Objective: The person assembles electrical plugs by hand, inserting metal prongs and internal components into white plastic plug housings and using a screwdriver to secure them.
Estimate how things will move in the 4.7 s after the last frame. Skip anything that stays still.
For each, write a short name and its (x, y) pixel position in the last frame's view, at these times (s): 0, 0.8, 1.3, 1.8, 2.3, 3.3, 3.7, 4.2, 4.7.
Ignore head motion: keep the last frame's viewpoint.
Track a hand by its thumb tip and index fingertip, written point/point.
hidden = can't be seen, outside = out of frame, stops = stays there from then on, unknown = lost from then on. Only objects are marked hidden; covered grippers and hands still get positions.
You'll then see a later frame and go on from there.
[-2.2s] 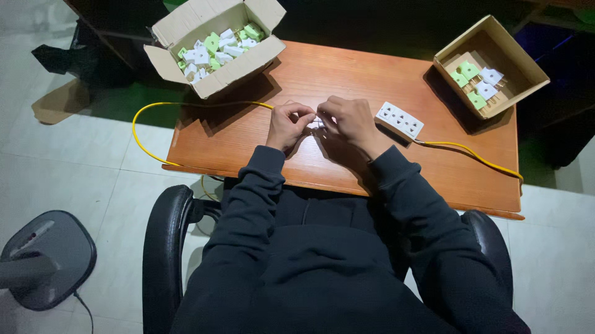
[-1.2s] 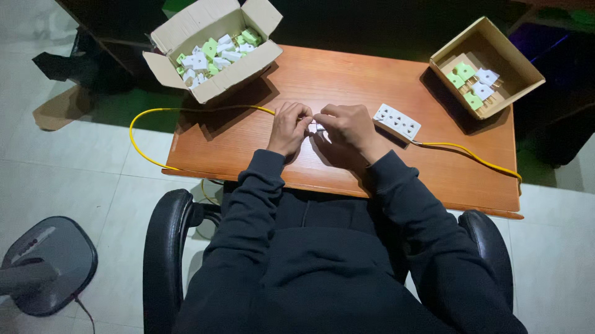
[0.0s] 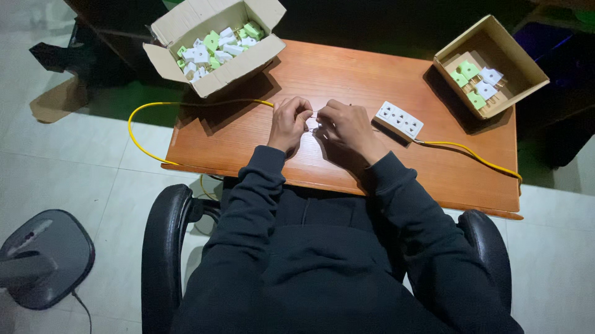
metal plug prong: hidden (339, 111) (339, 111) (337, 108) hidden hidden (327, 128) (325, 129) (321, 129)
left hand: (316, 110)/(311, 111) (310, 114)/(305, 109) (328, 114)/(331, 104) (336, 107)/(343, 108) (340, 108)/(337, 110) (338, 120)/(339, 111) (325, 130)/(323, 122) (328, 129)/(324, 119) (321, 125)/(318, 122)
right hand: (324, 120)/(321, 118) (353, 160)/(346, 154) (357, 124)/(351, 118) (346, 114)/(343, 114) (354, 116)/(357, 115) (358, 113)/(361, 113) (337, 141)/(331, 137) (327, 132)/(324, 127) (330, 134)/(324, 123)

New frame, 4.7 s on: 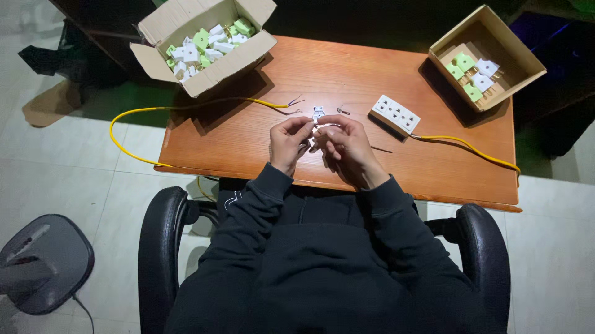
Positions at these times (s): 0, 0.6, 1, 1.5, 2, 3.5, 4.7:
metal plug prong: (315, 127) (314, 123) (319, 126) (316, 127) (327, 133) (323, 129) (314, 121)
left hand: (315, 123)/(312, 119) (312, 121)/(308, 115) (318, 128)/(316, 123) (315, 129)/(314, 125) (330, 136)/(327, 131) (325, 133)/(323, 125) (316, 125)/(315, 128)
right hand: (323, 132)/(318, 121) (319, 131)/(320, 125) (318, 133)/(323, 127) (353, 129)/(355, 125) (331, 136)/(333, 132) (326, 135)/(322, 130) (321, 124)/(320, 121)

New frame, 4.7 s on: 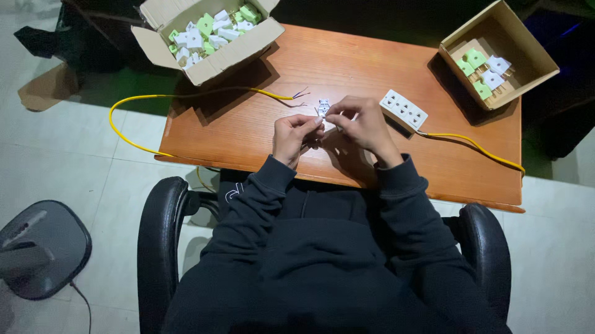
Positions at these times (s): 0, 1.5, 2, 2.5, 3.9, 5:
metal plug prong: (320, 114) (324, 118) (325, 117) (327, 118) (329, 125) (335, 129)
left hand: (322, 118)/(320, 121) (325, 123)/(323, 120) (325, 123)/(323, 119) (323, 123)/(320, 120) (330, 132)/(327, 121) (334, 138)/(334, 126)
right hand: (327, 118)/(326, 114) (326, 121)/(325, 120) (326, 122)/(325, 120) (324, 122)/(324, 121) (328, 130)/(329, 127) (334, 141)/(334, 129)

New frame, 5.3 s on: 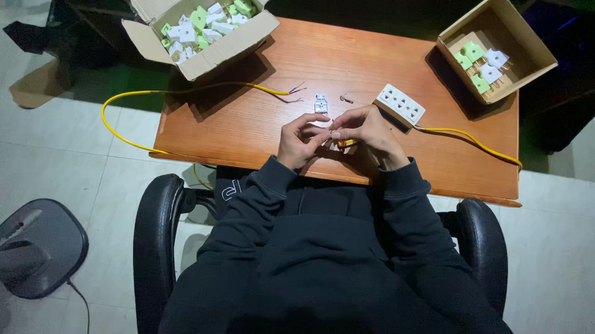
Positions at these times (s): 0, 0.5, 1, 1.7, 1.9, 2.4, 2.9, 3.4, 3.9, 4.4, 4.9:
yellow-handled screwdriver: (353, 142) (355, 143) (374, 121) (364, 122) (362, 116) (363, 109) (360, 114) (359, 114) stops
metal plug prong: (331, 125) (326, 119) (326, 118) (326, 118) (327, 112) (328, 101) stops
left hand: (331, 132)/(328, 116) (325, 128)/(322, 109) (324, 125)/(321, 108) (324, 125)/(320, 107) (324, 118)/(321, 101) (328, 112)/(326, 95) (326, 113)/(326, 95) (324, 112)/(324, 93) (324, 112)/(324, 92) (330, 115)/(328, 95) (325, 113)/(324, 95)
right hand: (329, 138)/(329, 126) (353, 151)/(344, 139) (382, 122)/(394, 111) (368, 124)/(380, 115) (367, 119)/(378, 111) (365, 111)/(372, 106) (359, 116)/(363, 109) (358, 116)/(362, 109) (356, 118)/(359, 111) (356, 118)/(362, 115) (348, 118)/(360, 113)

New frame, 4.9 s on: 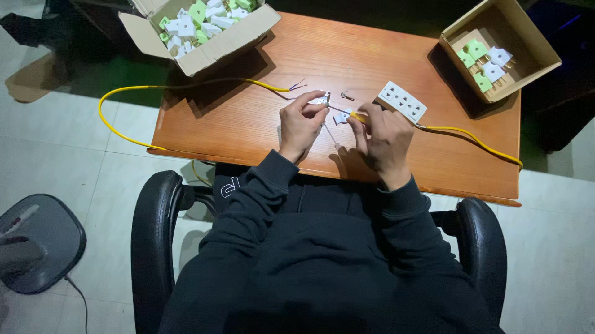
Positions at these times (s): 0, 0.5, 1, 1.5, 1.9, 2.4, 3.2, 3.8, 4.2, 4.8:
right hand: (349, 115)/(361, 110) (353, 113)/(366, 111) (348, 119)/(353, 117) (356, 114)/(357, 119) (353, 113)/(368, 112) (359, 116)/(359, 114) (346, 118)/(352, 111) (362, 102)/(360, 98) (355, 110)/(375, 117) (352, 111)/(375, 114)

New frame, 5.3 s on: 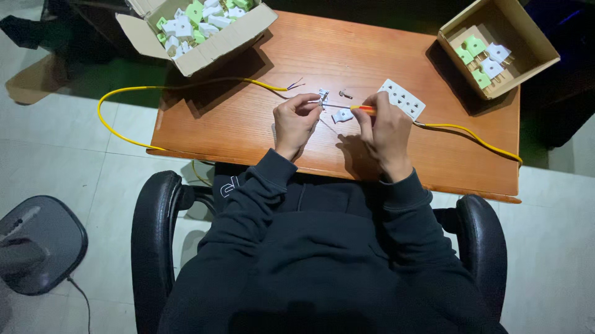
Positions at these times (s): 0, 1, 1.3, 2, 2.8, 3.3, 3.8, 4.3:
yellow-handled screwdriver: (354, 109) (368, 122) (369, 123) (374, 119) (372, 116) (366, 118) stops
metal plug prong: (324, 98) (341, 95) (341, 98) (336, 96) stops
left hand: (320, 108)/(320, 95) (334, 103)/(340, 94) (340, 109)/(343, 96) (332, 108)/(335, 97) stops
right hand: (352, 107)/(368, 105) (365, 127)/(372, 118) (363, 120)/(368, 110) (381, 122)/(379, 115) (378, 120)/(377, 112) (370, 123)/(367, 116) stops

